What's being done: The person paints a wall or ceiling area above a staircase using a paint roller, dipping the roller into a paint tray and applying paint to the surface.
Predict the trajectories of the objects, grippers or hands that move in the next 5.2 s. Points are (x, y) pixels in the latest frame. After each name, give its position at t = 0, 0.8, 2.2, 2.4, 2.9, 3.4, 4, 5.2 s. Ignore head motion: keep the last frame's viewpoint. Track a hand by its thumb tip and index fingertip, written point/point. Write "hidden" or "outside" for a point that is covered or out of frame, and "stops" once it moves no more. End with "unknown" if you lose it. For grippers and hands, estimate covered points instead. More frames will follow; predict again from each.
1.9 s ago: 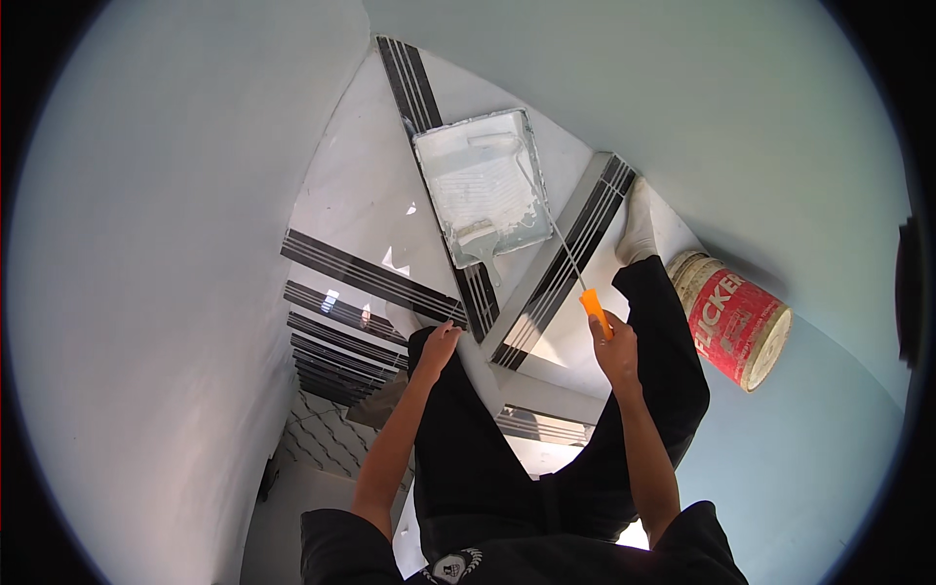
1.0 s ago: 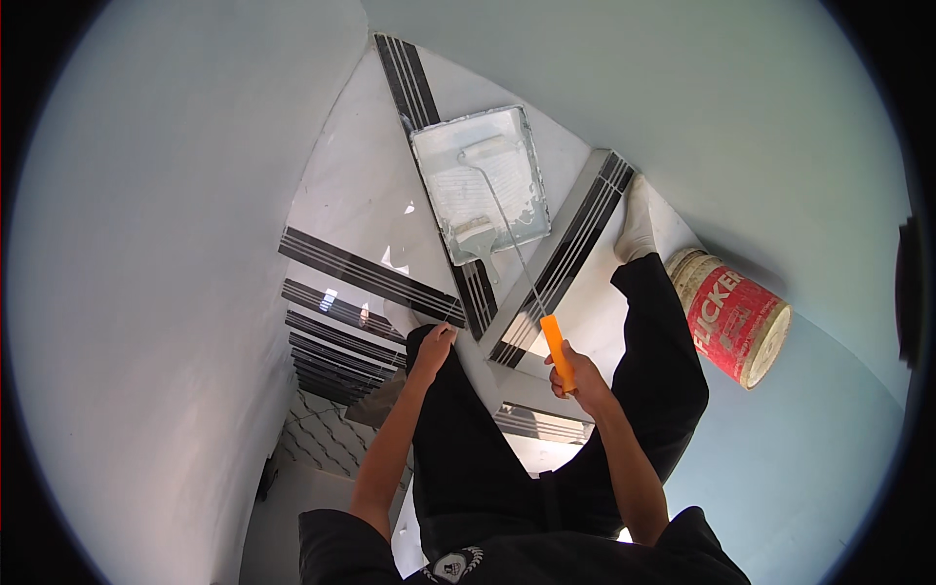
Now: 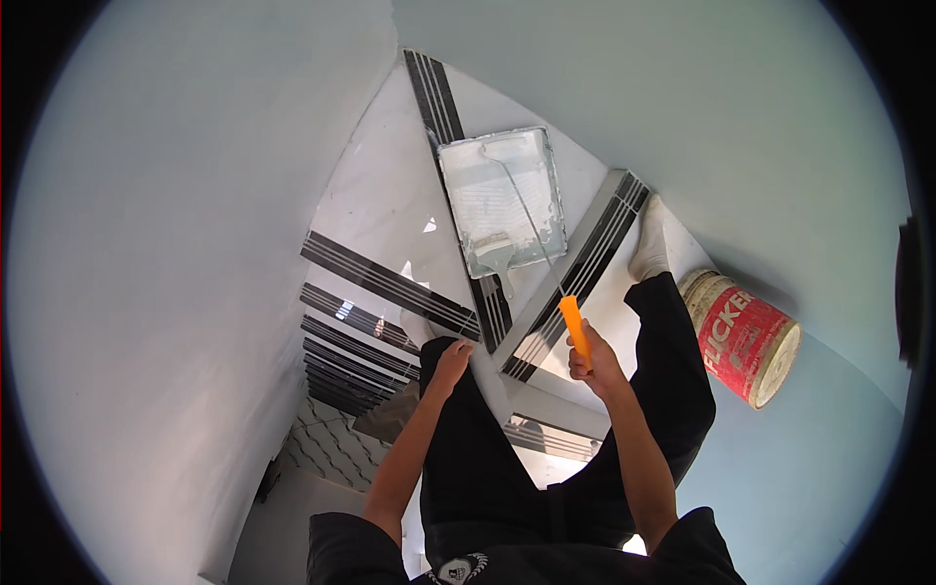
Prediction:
paint roller with orange handle: (543, 247) (478, 233) (530, 71) outside (424, 125) outside (474, 26) outside
left hand: (468, 345)/(462, 338) (551, 293)/(553, 244) (759, 436)/(670, 152) unknown
right hand: (587, 320)/(571, 345) (663, 354)/(655, 394) unknown

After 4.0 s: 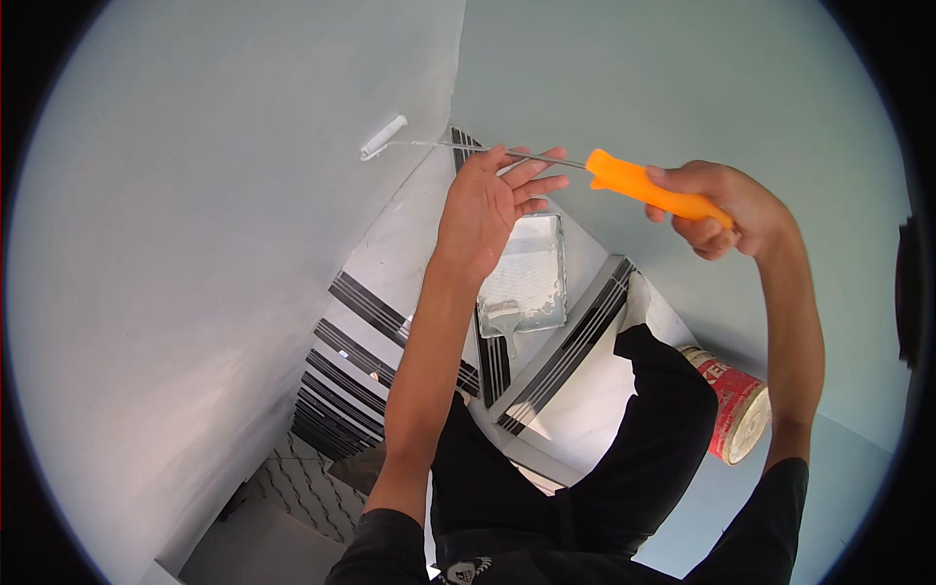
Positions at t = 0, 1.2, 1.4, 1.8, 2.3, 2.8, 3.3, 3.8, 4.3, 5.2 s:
paint roller with orange handle: (541, 159) (622, 170) (838, 131) (689, 154) (466, 248) (440, 260) (426, 260) (398, 251) (299, 269) (324, 194)
left hand: (497, 144)/(538, 153) (588, 149)/(625, 168) (867, 144)/(865, 180) (779, 320)/(766, 311) (538, 284)/(539, 285) (486, 276)/(489, 278) (472, 277)/(474, 280) (466, 267)/(469, 270) (408, 265)/(406, 269) (428, 237)/(429, 242)
right hand: (652, 163)/(668, 222) (766, 238)/(744, 278) unknown

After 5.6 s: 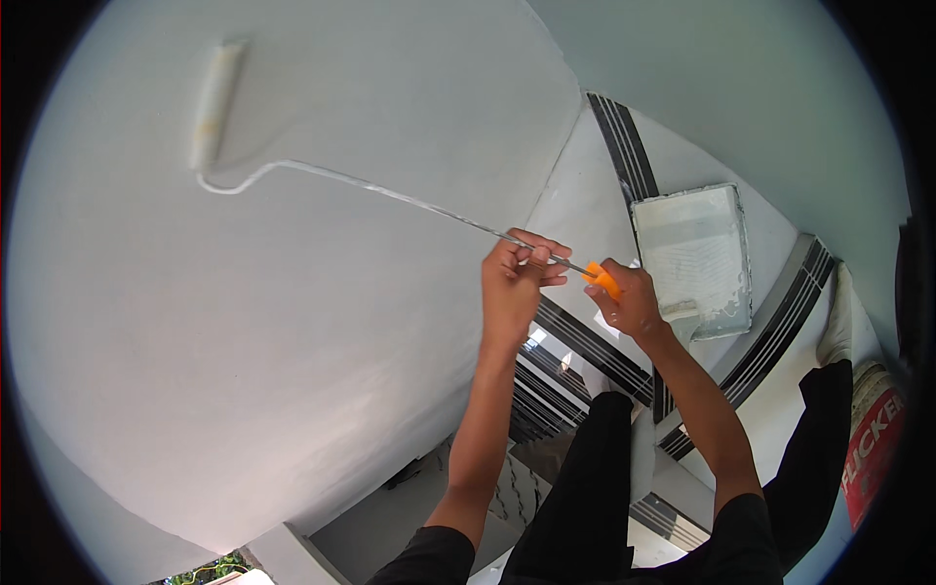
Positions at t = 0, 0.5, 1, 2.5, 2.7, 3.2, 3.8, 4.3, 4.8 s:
paint roller with orange handle: (407, 199) (522, 228) (484, 206) (596, 254) (595, 239) (591, 254) (587, 238) (609, 258) (582, 312)
left hand: (545, 243)/(548, 246) (613, 274)/(616, 277) (595, 247)/(598, 252) (624, 270)/(628, 272) (611, 244)/(617, 244) (618, 264)/(633, 263) (558, 321)/(569, 314) (536, 430)/(536, 428) (569, 420)/(569, 414)
right hand: (583, 286)/(600, 279) (641, 315)/(655, 311) (627, 299)/(645, 292) (661, 331)/(691, 345) (641, 293)/(668, 306) (686, 358)/(714, 359) (629, 274)/(659, 277) (697, 346)/(726, 347) (700, 577)/(734, 554)

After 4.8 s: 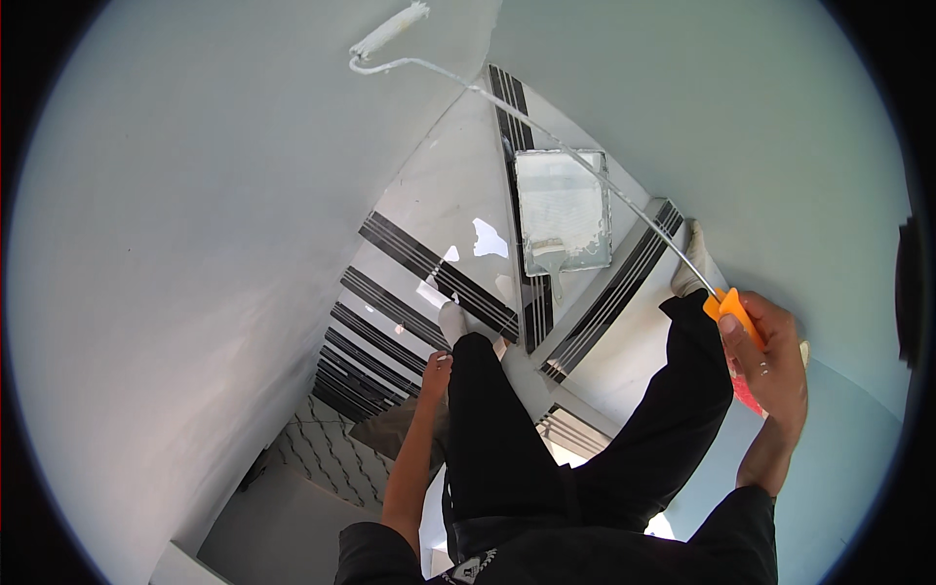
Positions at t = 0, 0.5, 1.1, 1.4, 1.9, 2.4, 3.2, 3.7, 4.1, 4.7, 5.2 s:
paint roller with orange handle: (578, 158) (480, 197) (506, 191) (503, 206) (479, 201) (507, 211) (494, 193) (458, 182) (437, 181) (292, 202) (443, 226)
left hand: (451, 355)/(447, 352) (422, 391)/(419, 389) (432, 384)/(433, 382) (431, 384)/(432, 382) (416, 395)/(418, 395) (430, 391)/(431, 391) (462, 346)/(464, 338) (542, 265)/(542, 239) (526, 215)/(526, 219) (414, 192)/(413, 195) (508, 268)/(508, 270)
right hand: (726, 309)/(723, 316) (546, 238)/(570, 247) (614, 284)/(627, 293) (567, 263)/(584, 265) (527, 237)/(546, 239) (592, 291)/(606, 287) (598, 276)/(603, 275) (596, 275)/(599, 269) (553, 240)/(556, 236) (457, 224)/(464, 211) (529, 294)/(534, 297)

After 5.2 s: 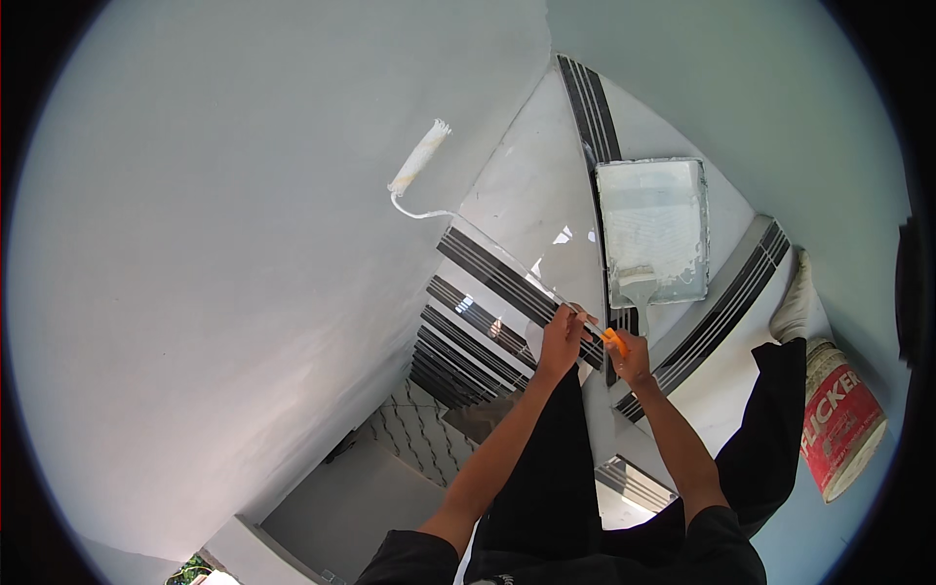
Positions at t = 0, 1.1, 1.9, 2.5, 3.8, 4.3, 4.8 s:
paint roller with orange handle: (512, 259) (530, 220) (425, 194) (456, 191) (278, 151) (474, 191) (217, 128)
left hand: (581, 312)/(582, 313) (594, 267)/(593, 267) (562, 225)/(558, 227) (575, 231)/(572, 231) (514, 164)/(496, 158) (577, 260)/(574, 259) (456, 181)/(451, 187)
right hand: (604, 340)/(612, 339) (618, 300)/(626, 304) (596, 262)/(611, 262) (604, 264)/(615, 266) (594, 233)/(614, 227) (606, 292)/(614, 300) (553, 241)/(577, 241)

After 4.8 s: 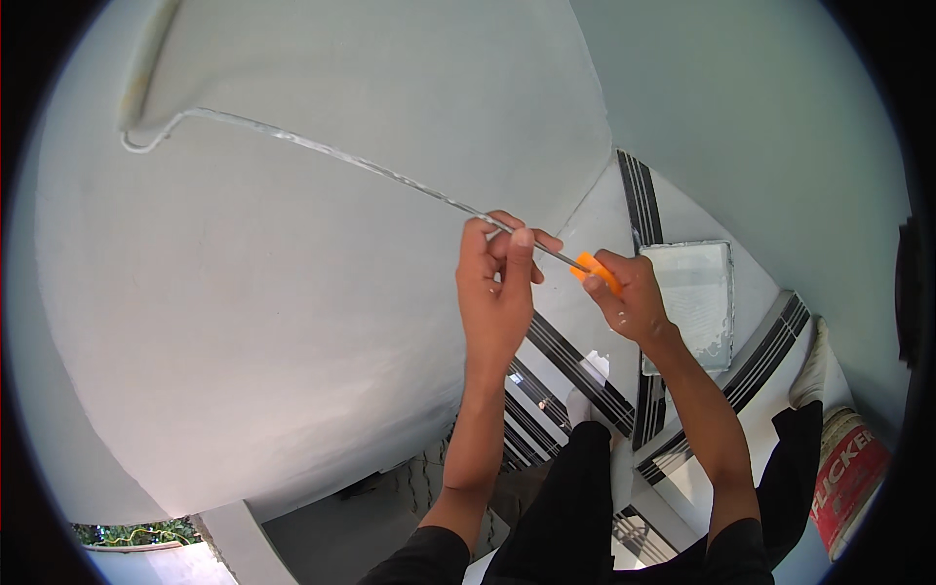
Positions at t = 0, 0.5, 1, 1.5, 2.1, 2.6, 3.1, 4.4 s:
paint roller with orange handle: (388, 173) (515, 275) (464, 289) (352, 261) (573, 358) (550, 338) (540, 330) (525, 354)
left hand: (524, 231)/(521, 235) (582, 341)/(578, 342) (549, 345)/(546, 345) (476, 314)/(473, 314) (605, 399)/(606, 401) (584, 377)/(590, 379) (558, 333)/(565, 336) (542, 375)/(554, 366)
right hand: (578, 279)/(599, 287) (605, 374)/(614, 382) (579, 370)/(592, 371) (514, 341)/(527, 338) (627, 445)/(637, 447) (624, 456)/(639, 429) (580, 384)/(586, 369) (568, 455)/(579, 422)

